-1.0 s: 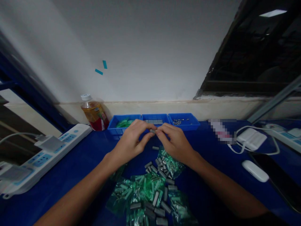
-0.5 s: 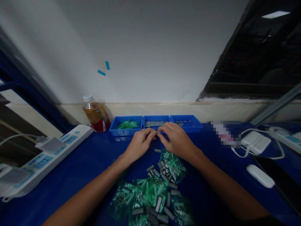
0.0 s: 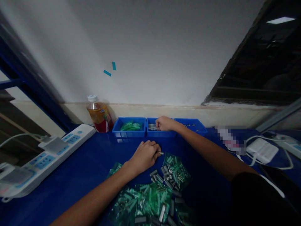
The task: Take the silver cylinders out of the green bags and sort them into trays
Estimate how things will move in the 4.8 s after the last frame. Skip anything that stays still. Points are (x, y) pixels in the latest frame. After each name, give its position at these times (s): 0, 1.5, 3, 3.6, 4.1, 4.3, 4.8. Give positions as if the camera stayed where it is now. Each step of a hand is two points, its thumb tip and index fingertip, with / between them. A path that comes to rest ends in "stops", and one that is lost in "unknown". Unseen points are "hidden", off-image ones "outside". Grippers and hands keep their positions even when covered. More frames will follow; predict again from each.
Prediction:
silver cylinder: (160, 153) (161, 136) hidden hidden hidden hidden hidden
left hand: (160, 154)/(160, 154) (159, 135)/(156, 140) (169, 170)/(166, 170) (166, 149)/(166, 153) (167, 173)/(167, 166) (161, 166)/(162, 166) (156, 157)/(158, 157)
right hand: (159, 130)/(158, 129) (162, 141)/(159, 139) (165, 139)/(167, 141) (171, 155)/(168, 153) (190, 127)/(189, 123) (181, 133)/(179, 130) (163, 157)/(159, 154)

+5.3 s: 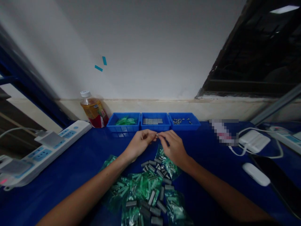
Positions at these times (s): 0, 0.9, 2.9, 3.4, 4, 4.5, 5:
left hand: (157, 134)/(158, 137) (157, 151)/(158, 146) unknown

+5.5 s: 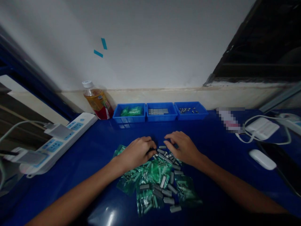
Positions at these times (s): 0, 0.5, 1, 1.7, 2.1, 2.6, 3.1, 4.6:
silver cylinder: hidden (158, 140) (163, 126) (169, 109) (165, 111) stops
left hand: (156, 152)/(156, 150) (159, 144)/(159, 139) (158, 156)/(159, 147) (152, 148)/(152, 147) (154, 147)/(155, 145) (156, 144)/(155, 144) (157, 135)/(157, 129) (152, 147)/(152, 148)
right hand: (166, 141)/(165, 139) (161, 146)/(159, 141) (164, 126)/(165, 128) (169, 109)/(170, 109) (169, 113)/(167, 113) (168, 114)/(167, 112) (157, 139)/(153, 136) (155, 147)/(155, 142)

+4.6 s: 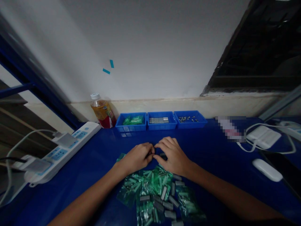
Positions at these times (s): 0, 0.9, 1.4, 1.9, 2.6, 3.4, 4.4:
green plastic bag: (121, 158) (121, 158) hidden hidden (153, 150) (139, 119) (138, 119)
left hand: (153, 155)/(153, 156) (160, 161)/(163, 152) (150, 155)/(151, 153) (156, 159)/(158, 153) (152, 136)/(153, 134) (138, 121)/(140, 118) (156, 144)/(158, 141)
right hand: (155, 155)/(156, 150) (178, 122)/(179, 124) (165, 161)/(162, 159) (164, 157)/(161, 155) (159, 144)/(157, 137) (158, 148)/(156, 144) (152, 212)/(147, 196)

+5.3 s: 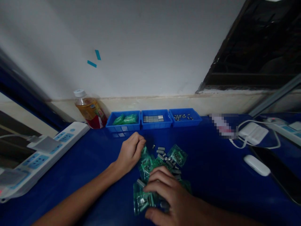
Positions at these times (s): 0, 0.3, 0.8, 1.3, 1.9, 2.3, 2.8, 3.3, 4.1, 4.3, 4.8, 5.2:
green plastic bag: (145, 159) (158, 164) (157, 161) (164, 151) (144, 130) (114, 115) (121, 118) (120, 119) (120, 119) (120, 119) (120, 119) hidden
green plastic bag: (177, 155) (177, 155) (177, 155) (177, 155) (177, 155) (179, 150) (181, 149) (168, 164) (168, 162) (167, 161) (165, 158) (112, 110)
left hand: (144, 141)/(144, 148) (163, 199)/(161, 186) (158, 145)/(157, 157) (157, 165)/(168, 160) (141, 133)/(140, 130) (114, 115)/(111, 112) (124, 119)/(120, 116) (171, 153)/(169, 165) (165, 151)/(164, 153) (164, 148)/(161, 154) (161, 147)/(158, 139) (113, 110)/(114, 102)
right hand: (146, 210)/(144, 192) (161, 169)/(162, 184) (171, 162)/(160, 153) (170, 152)/(166, 161) (165, 169)/(156, 157) (173, 153)/(172, 142) (179, 149)/(178, 138) (175, 168)/(170, 174) (170, 157)/(164, 163) (171, 155)/(163, 160) (176, 162)/(161, 154) (168, 163)/(162, 153)

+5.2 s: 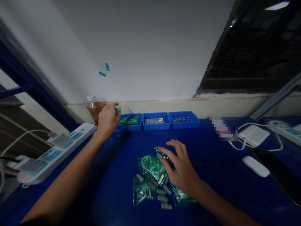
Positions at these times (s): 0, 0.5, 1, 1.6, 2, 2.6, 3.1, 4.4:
green plastic bag: (118, 111) (123, 121) (123, 121) (123, 121) (123, 121) (123, 121) hidden hidden
green plastic bag: (147, 165) (147, 165) (151, 163) (150, 160) (156, 151) (155, 152) (123, 118) (123, 121)
left hand: (118, 112)/(119, 105) (149, 155)/(149, 146) (151, 160)/(151, 152) (150, 158)/(152, 149) (150, 151)/(149, 151) (150, 141)/(150, 145) (119, 116)/(117, 117) (158, 169)/(153, 172)
right hand: (165, 159)/(159, 150) (162, 161)/(159, 154) (160, 164)/(157, 152) (155, 174)/(152, 165) (159, 160)/(156, 166) (165, 164)/(155, 152) (165, 161)/(161, 149) (158, 172)/(155, 168)

